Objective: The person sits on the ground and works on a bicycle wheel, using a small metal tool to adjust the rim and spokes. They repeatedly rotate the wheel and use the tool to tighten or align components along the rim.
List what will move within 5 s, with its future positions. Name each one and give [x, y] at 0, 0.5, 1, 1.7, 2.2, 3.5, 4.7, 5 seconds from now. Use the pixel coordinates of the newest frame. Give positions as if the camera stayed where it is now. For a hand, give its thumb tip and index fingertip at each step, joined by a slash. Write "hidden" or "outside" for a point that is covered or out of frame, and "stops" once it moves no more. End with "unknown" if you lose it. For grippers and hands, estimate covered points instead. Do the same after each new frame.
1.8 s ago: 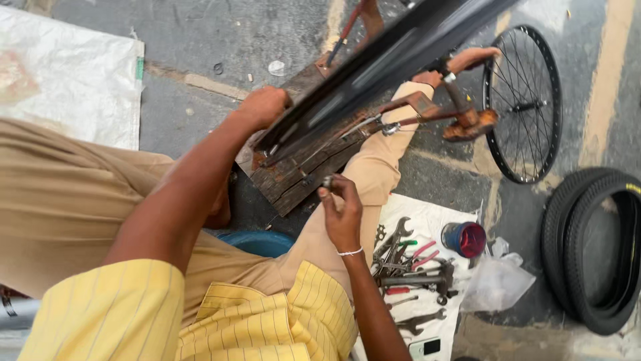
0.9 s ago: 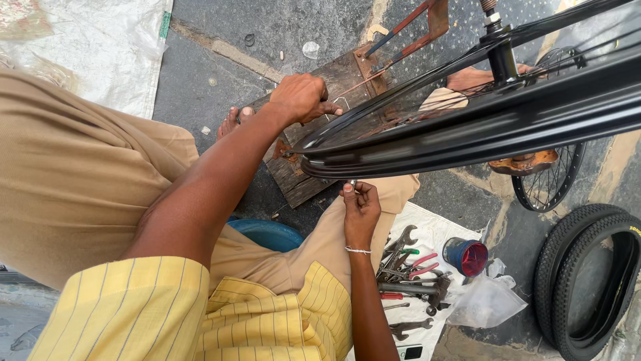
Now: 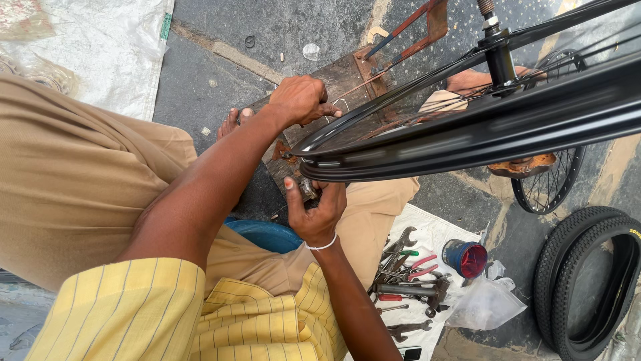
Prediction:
black spoked bicycle wheel: [486, 102] [484, 104] [486, 105] [523, 96] [543, 103] [451, 76] outside outside
small round metal spoke key: [309, 188] [311, 186] [312, 185] [322, 207] [351, 212] [428, 199] hidden hidden
left hand: [339, 118]/[314, 113] [339, 116]/[312, 111] [339, 118]/[314, 110] [342, 114]/[316, 106] [340, 114]/[316, 108] [345, 85]/[343, 78] outside [613, 341]/outside
right hand: [290, 178]/[309, 172] [295, 160]/[315, 149] [299, 157]/[310, 148] [302, 179]/[326, 202] [327, 175]/[357, 210] [414, 209]/[426, 193] [610, 224]/[638, 193] [561, 261]/[615, 224]

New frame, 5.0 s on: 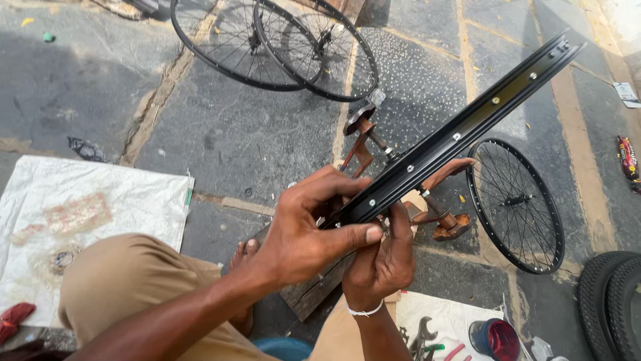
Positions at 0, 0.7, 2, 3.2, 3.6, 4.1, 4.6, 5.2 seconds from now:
black spoked bicycle wheel: [436, 152] [451, 152] [436, 160] [433, 169] [445, 170] [435, 176] [371, 166] [394, 178]
small round metal spoke key: hidden [398, 230] hidden hidden hidden [483, 171] [297, 298] [333, 273]
left hand: [380, 235]/[374, 180] [389, 227]/[363, 195] [382, 233]/[374, 176] [387, 241]/[375, 184] [394, 240]/[401, 192] [384, 229]/[384, 205] [318, 124]/[310, 140] [304, 225]/[281, 229]
right hand: [376, 223]/[394, 201] [381, 213]/[374, 185] [379, 218]/[386, 198] [369, 199]/[402, 189] [392, 214]/[411, 199] [477, 186]/[477, 180] [291, 307]/[300, 295] [332, 276]/[332, 275]

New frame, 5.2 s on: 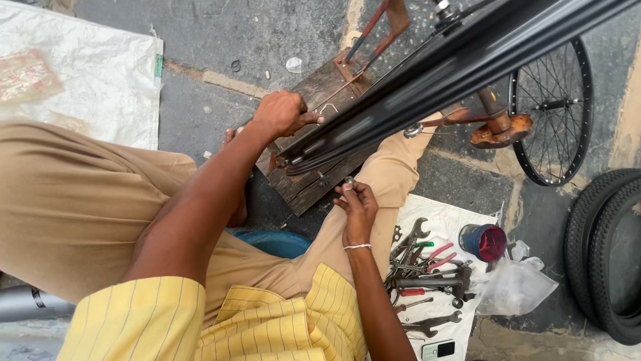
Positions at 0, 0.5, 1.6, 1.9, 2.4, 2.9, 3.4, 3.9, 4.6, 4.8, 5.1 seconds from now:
black spoked bicycle wheel: [451, 70] [448, 81] [421, 76] [360, 86] [352, 88] [421, 95] outside outside outside outside outside
small round metal spoke key: [349, 182] [348, 178] [325, 148] [320, 150] [322, 147] [326, 163] [450, 169] hidden hidden hidden hidden
left hand: [320, 123]/[291, 123] [321, 123]/[291, 128] [276, 1]/[281, 11] [264, 172]/[261, 139] [291, 177]/[278, 157] [270, 207]/[244, 145] [433, 209]/[443, 114] [449, 207]/[450, 89] [450, 197]/[445, 97] [456, 206]/[451, 74] [471, 217]/[467, 80]
right hand: [347, 185]/[347, 184] [346, 182]/[345, 182] [319, 154]/[327, 147] [315, 158]/[320, 150] [317, 156]/[321, 148] [320, 178]/[335, 165] [460, 176]/[461, 80] [424, 131]/[497, 117] [468, 116]/[506, 72] [443, 124]/[511, 119] [478, 125]/[520, 101]

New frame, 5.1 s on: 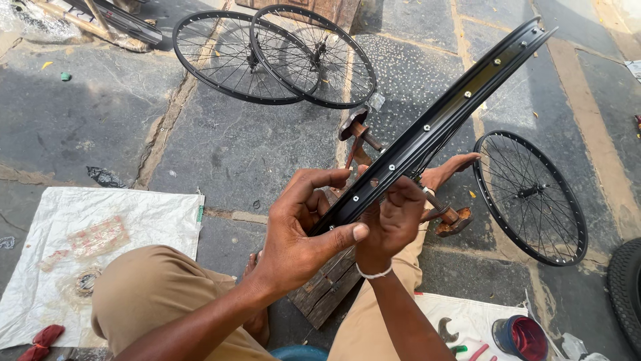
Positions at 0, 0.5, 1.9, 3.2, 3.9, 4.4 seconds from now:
black spoked bicycle wheel: [421, 140] [420, 138] [340, 190] [311, 207] [319, 203] [339, 192]
left hand: [365, 229]/[347, 173] [366, 226]/[354, 186] [229, 221]/[237, 225] [294, 268]/[295, 263] [307, 266]/[295, 255] [309, 249]/[299, 233]
right hand: [373, 193]/[395, 178] [359, 203]/[361, 172] [325, 262]/[330, 255] stops

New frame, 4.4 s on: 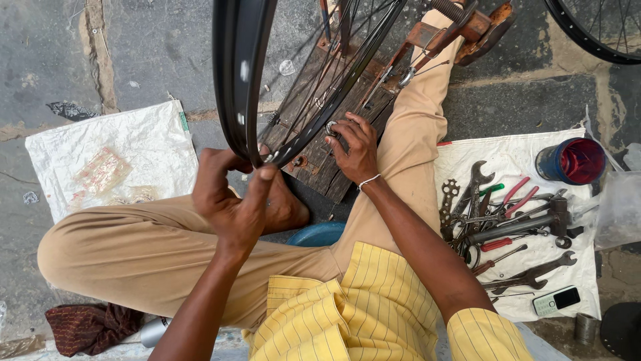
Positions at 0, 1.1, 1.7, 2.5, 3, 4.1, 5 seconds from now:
black spoked bicycle wheel: [295, 55] [317, 52] outside outside outside outside outside
left hand: [272, 158]/[253, 138] [253, 176]/[237, 143] [284, 166]/[237, 97] [270, 178]/[260, 56] [277, 150]/[231, 84] [299, 146]/[260, 70] [284, 138]/[248, 67]
right hand: [329, 138]/[333, 129] [326, 137]/[332, 128] [297, 146]/[249, 69] [286, 146]/[313, 100] [307, 105]/[263, 43] [295, 139]/[263, 63] [269, 116]/[279, 46]

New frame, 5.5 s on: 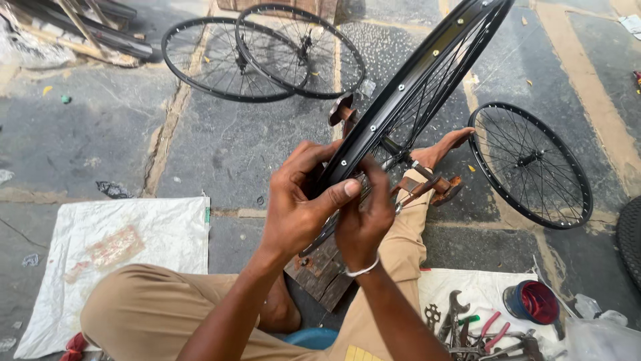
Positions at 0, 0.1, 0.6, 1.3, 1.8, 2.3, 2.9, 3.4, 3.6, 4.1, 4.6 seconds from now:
black spoked bicycle wheel: [401, 115] [401, 121] [378, 136] [315, 190] [313, 192] [316, 188] [332, 175] [354, 177] [333, 182] [319, 186] [347, 161]
small round metal spoke key: hidden hidden [398, 203] [331, 235] [330, 236] [329, 236] [330, 235] [333, 235] [331, 235] [330, 235] [310, 223]
left hand: [363, 188]/[350, 146] [363, 170]/[347, 131] [282, 183]/[306, 183] [281, 245]/[284, 247] [292, 253]/[294, 246] [310, 251]/[298, 236] [307, 219]/[294, 220] [348, 149]/[332, 155] [317, 205]/[308, 207] [308, 247]/[299, 244] [302, 246]/[286, 213]
right hand: [347, 176]/[363, 152] [359, 161]/[370, 143] [390, 209]/[394, 205] [328, 244]/[333, 237] [327, 243]/[332, 237] [326, 243]/[331, 237] [327, 241]/[332, 236] [329, 242]/[333, 236] [328, 242]/[332, 237] [328, 242]/[332, 238] [315, 237]/[318, 221]

